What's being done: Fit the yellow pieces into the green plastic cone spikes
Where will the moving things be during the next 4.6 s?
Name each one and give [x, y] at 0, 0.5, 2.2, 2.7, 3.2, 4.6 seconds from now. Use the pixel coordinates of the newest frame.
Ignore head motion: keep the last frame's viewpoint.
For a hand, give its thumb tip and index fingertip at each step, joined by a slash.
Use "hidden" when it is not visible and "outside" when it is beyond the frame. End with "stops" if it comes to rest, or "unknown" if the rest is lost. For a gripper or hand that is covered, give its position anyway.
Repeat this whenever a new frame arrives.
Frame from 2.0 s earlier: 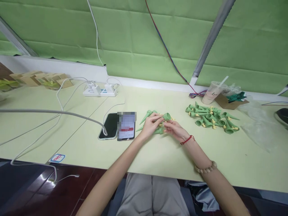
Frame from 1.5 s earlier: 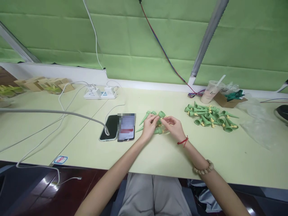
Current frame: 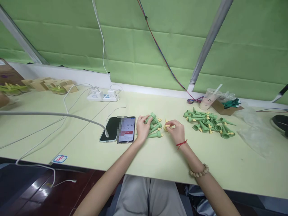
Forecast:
green plastic cone spike: [153, 117] [174, 123] [183, 118] stops
green plastic cone spike: hidden hidden [169, 120] [158, 116] [159, 116] hidden
small yellow plastic piece: [167, 126] hidden hidden [181, 121] stops
left hand: [151, 118]/[151, 117] [155, 122]/[155, 116] [163, 122]/[163, 115] [161, 115]/[160, 120] [162, 115]/[160, 121] unknown
right hand: [169, 127]/[166, 126] [171, 123]/[171, 117] [175, 115]/[169, 113] [163, 115]/[165, 120] [163, 119]/[166, 122] [161, 119]/[161, 119]

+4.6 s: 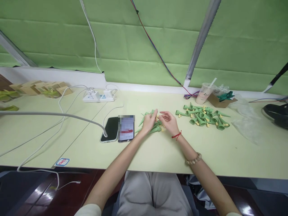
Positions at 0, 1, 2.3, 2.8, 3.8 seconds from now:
green plastic cone spike: hidden [153, 114] [156, 116] [158, 117] [153, 117]
right hand: [159, 116]/[159, 116] [158, 118]/[158, 115] [159, 120]/[159, 118] [159, 121]/[161, 122] [154, 120]/[154, 122]

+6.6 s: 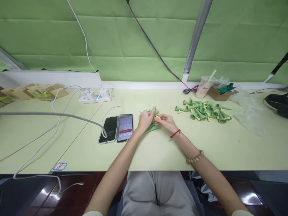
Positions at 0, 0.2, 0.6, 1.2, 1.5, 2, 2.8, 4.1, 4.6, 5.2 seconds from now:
green plastic cone spike: [156, 113] [156, 113] [155, 113] [154, 114] [154, 112] [151, 111] [172, 112] hidden hidden hidden
green plastic cone spike: hidden hidden hidden hidden hidden hidden [159, 119] [155, 113] [155, 113] [161, 115]
left hand: [156, 108]/[151, 121] [155, 107]/[152, 122] [155, 108]/[151, 122] [154, 107]/[152, 121] [152, 107]/[150, 120] [156, 111]/[151, 114] [161, 117]/[163, 116] [160, 113]/[158, 120] [161, 112]/[158, 121] [165, 115]/[162, 123]
right hand: [154, 118]/[156, 118] [156, 118]/[157, 119] [157, 116]/[156, 119] [155, 117]/[156, 116] [155, 118]/[157, 118] [166, 112]/[166, 110] [172, 115]/[172, 110] [161, 112]/[161, 113] [161, 113]/[161, 114] [164, 112]/[169, 120]

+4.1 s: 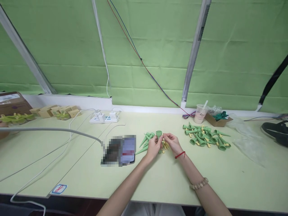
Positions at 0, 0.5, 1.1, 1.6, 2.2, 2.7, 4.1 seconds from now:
green plastic cone spike: [158, 136] [158, 135] [163, 138] [164, 138] [160, 135] stops
left hand: [163, 136]/[161, 142] [163, 135]/[160, 144] [167, 138]/[165, 146] [167, 137]/[168, 148] [160, 134]/[163, 142] stops
right hand: [163, 135]/[163, 136] [163, 136]/[163, 137] [166, 135]/[171, 143] [168, 137]/[174, 146] [163, 136]/[164, 141] [162, 136]/[162, 138] [164, 137]/[164, 135]

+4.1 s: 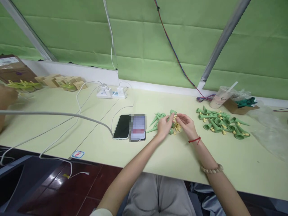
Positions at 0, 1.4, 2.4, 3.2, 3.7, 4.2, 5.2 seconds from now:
small yellow plastic piece: [176, 117] [173, 117] [178, 118] [175, 122] [176, 124] [169, 121] [172, 121]
right hand: [177, 118]/[176, 116] [176, 119]/[176, 117] [176, 120]/[177, 122] [175, 121]/[177, 119] [173, 125]/[172, 122] [171, 120]/[170, 121] [173, 119]/[171, 120]

